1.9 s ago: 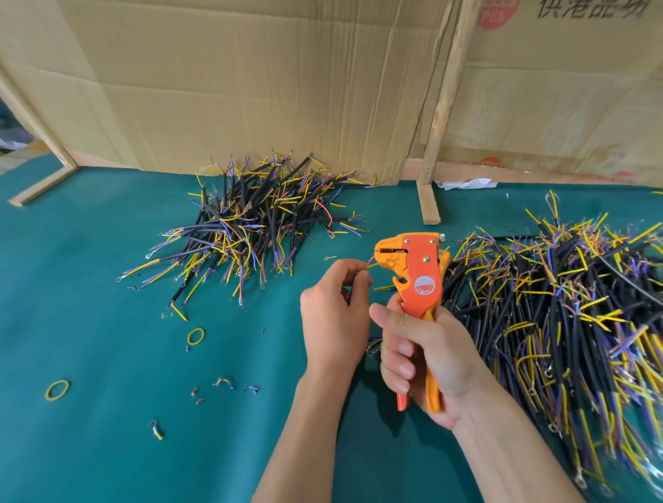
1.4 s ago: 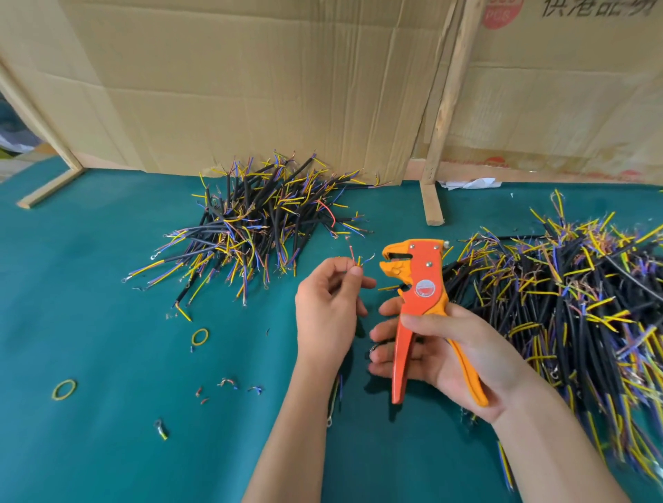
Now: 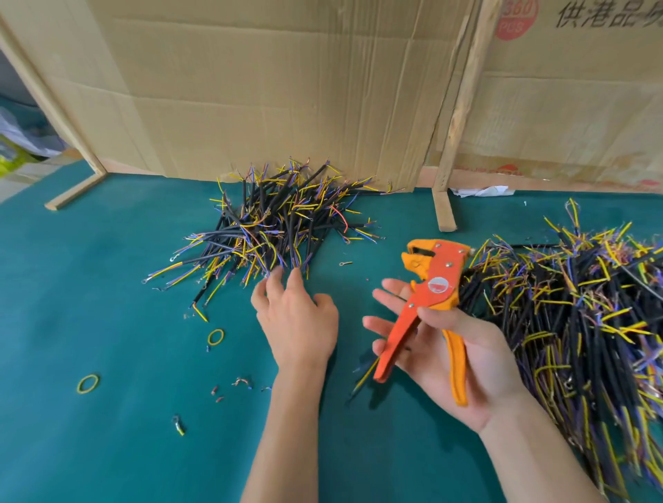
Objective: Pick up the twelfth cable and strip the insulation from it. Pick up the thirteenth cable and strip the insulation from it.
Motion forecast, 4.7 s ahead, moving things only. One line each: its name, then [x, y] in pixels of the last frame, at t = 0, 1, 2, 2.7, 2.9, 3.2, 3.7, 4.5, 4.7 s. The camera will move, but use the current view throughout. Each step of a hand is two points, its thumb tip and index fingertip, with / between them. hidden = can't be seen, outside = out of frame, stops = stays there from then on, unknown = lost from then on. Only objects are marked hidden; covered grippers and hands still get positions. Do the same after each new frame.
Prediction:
orange wire stripper: [432, 299] [439, 296] [483, 287] [434, 304] [444, 299] [445, 300] [435, 307] [429, 318] [434, 315]
black sheathed cable: hidden hidden hidden [378, 305] [357, 312] [355, 303] [353, 294] [350, 287] [352, 287]
black sheathed cable: hidden hidden [320, 256] [291, 298] stops
left hand: [311, 297]/[294, 272] [334, 281]/[332, 262] [345, 292]/[344, 303] [368, 269]/[378, 267] [359, 273]/[359, 264] [356, 281]/[363, 276] [346, 279]/[367, 261] [342, 281]/[370, 272] [344, 285]/[374, 273]
right hand: [415, 316]/[378, 291] [418, 311]/[388, 291] [468, 289]/[425, 271] [414, 322]/[380, 315] [429, 293]/[388, 296] [434, 289]/[398, 286] [416, 307]/[390, 291] [403, 349]/[381, 314] [400, 322]/[378, 317]

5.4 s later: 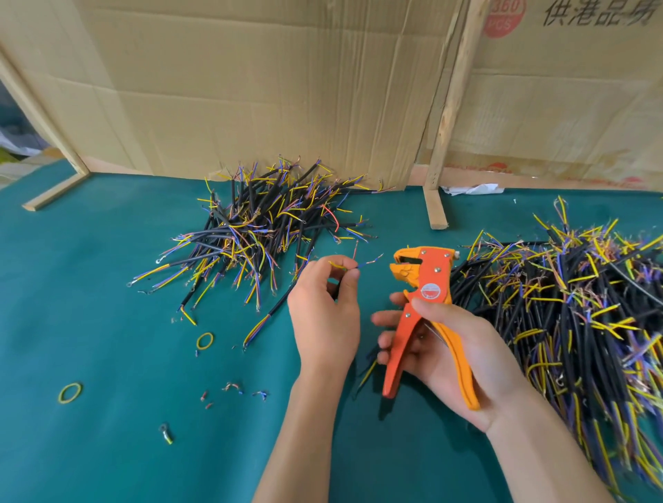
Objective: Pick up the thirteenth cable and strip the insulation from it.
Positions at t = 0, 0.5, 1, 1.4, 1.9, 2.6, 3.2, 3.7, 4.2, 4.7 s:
orange wire stripper: [426, 304] [422, 313] [427, 311] [428, 303] [418, 310] [418, 309] [439, 305] [432, 310] [454, 298] [474, 294]
black sheathed cable: [338, 286] [340, 286] [345, 286] [338, 286] [338, 286] [340, 286] [339, 288] [344, 290] [373, 291] [370, 284]
left hand: [351, 270]/[358, 267] [352, 273]/[360, 270] [359, 273]/[366, 270] [350, 271]/[357, 266] [348, 271]/[358, 267] [350, 272]/[359, 269] [349, 269]/[358, 273] [355, 271]/[363, 274] [378, 287]/[389, 286] [368, 295]/[386, 275]
right hand: [405, 312]/[380, 298] [391, 317]/[368, 302] [388, 306]/[370, 305] [411, 308]/[387, 292] [384, 329]/[366, 308] [370, 317]/[398, 330] [412, 335]/[400, 314] [392, 327]/[400, 329] [407, 299]/[433, 320] [424, 303]/[446, 308]

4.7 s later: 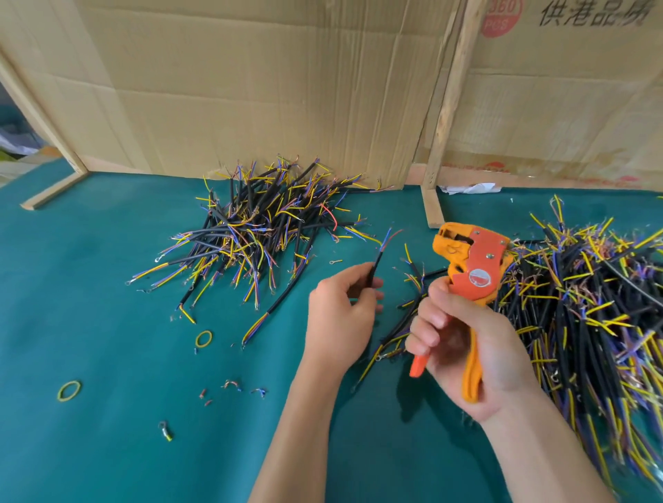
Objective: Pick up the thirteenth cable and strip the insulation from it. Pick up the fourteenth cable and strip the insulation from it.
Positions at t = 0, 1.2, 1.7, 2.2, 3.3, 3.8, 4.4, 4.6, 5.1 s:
orange wire stripper: [469, 291] [454, 281] [442, 286] [427, 304] [450, 292] [421, 303] [457, 291] [467, 288] [442, 293]
black sheathed cable: [281, 298] [357, 295] [337, 288] [336, 286] [333, 287] [335, 287] [363, 282] [392, 305] hidden
left hand: [366, 293]/[383, 273] [376, 283]/[386, 278] [350, 268]/[361, 273] [349, 268]/[363, 272] [349, 273]/[357, 269] [353, 280]/[361, 271] [363, 284]/[363, 288] [397, 306]/[404, 305] [314, 291]/[301, 281]
right hand: [420, 301]/[443, 305] [439, 297]/[399, 268] [420, 295]/[392, 267] [398, 325]/[373, 306] [425, 303]/[411, 299] [393, 322]/[379, 314] [428, 269]/[430, 304] [441, 271]/[427, 282] [416, 294]/[399, 288]

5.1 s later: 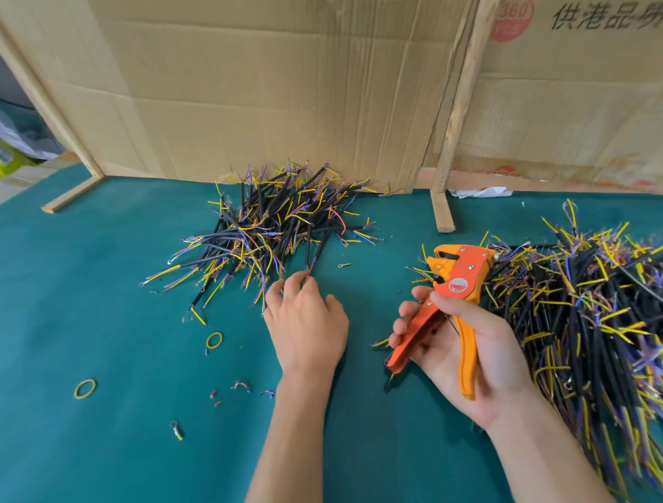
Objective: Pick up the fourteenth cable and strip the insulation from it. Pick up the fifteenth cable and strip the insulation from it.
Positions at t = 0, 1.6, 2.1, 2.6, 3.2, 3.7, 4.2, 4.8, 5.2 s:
orange wire stripper: [452, 298] [428, 311] [432, 307] [420, 315] [426, 313] [421, 311] [426, 299] [415, 308] [418, 308]
black sheathed cable: [319, 252] [366, 306] [350, 317] [347, 312] [348, 292] [350, 290] [335, 287] stops
left hand: [323, 294]/[310, 284] [360, 273]/[366, 265] [347, 274]/[350, 265] [349, 277]/[360, 270] [362, 278]/[373, 272] [359, 277]/[369, 270] [340, 272]/[350, 265] [348, 273]/[359, 269] [351, 273]/[363, 270]
right hand: [426, 299]/[409, 292] [402, 329]/[371, 324] [423, 298]/[387, 295] [396, 335]/[376, 303] [390, 304]/[402, 330] [371, 323]/[391, 328] [412, 313]/[387, 278] [383, 333]/[370, 319] [381, 327]/[384, 324]

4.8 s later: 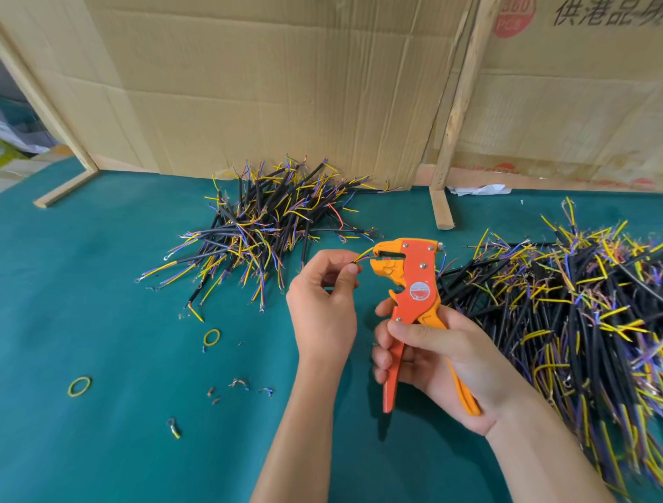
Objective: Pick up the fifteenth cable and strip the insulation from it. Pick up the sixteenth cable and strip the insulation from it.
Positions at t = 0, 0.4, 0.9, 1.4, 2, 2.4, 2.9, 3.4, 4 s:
orange wire stripper: [416, 305] [419, 305] [425, 302] [429, 307] [437, 300] [467, 288] [423, 294] [434, 293] [434, 295]
black sheathed cable: [338, 284] [340, 285] [343, 286] [338, 286] [353, 286] [394, 344] hidden hidden hidden
left hand: [347, 270]/[359, 266] [351, 270]/[363, 267] [354, 270]/[365, 267] [345, 267]/[359, 268] [360, 273]/[373, 267] [353, 287]/[354, 264] [333, 289]/[299, 273] [320, 294]/[308, 285] [329, 296]/[321, 265]
right hand: [383, 330]/[371, 316] [382, 325]/[385, 321] [371, 312]/[398, 325] [403, 342]/[384, 321] [388, 302]/[423, 327] [443, 299]/[424, 282] [398, 317]/[372, 292] [413, 312]/[381, 289] [415, 310]/[382, 291]

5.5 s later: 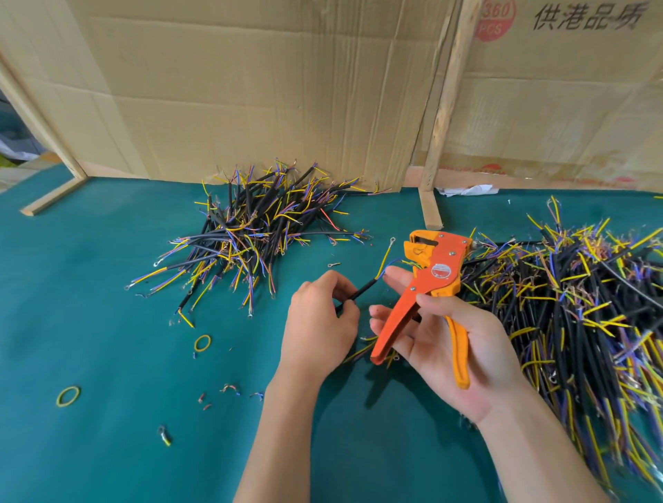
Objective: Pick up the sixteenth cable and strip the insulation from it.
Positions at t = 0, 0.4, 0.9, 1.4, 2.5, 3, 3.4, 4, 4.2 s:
orange wire stripper: [434, 285] [425, 288] [421, 291] [427, 297] [471, 279] [468, 281] [444, 288] [431, 290] [434, 290]
black sheathed cable: [352, 297] [346, 300] [336, 298] [344, 294] [373, 288] [374, 290] [360, 290] [364, 291] [367, 292]
left hand: [348, 302]/[355, 296] [366, 287]/[373, 281] [328, 259]/[331, 248] [319, 260]/[277, 257] [374, 285]/[385, 291] [371, 287]/[396, 278] [359, 286]/[378, 271] [362, 295]/[380, 276] [367, 298]/[384, 282]
right hand: [414, 302]/[380, 275] [402, 310]/[370, 278] [399, 324]/[364, 287] [422, 320]/[363, 302] [456, 292]/[411, 256] [455, 294]/[410, 261] [423, 312]/[390, 278] [411, 310]/[385, 267] [416, 307]/[384, 273]

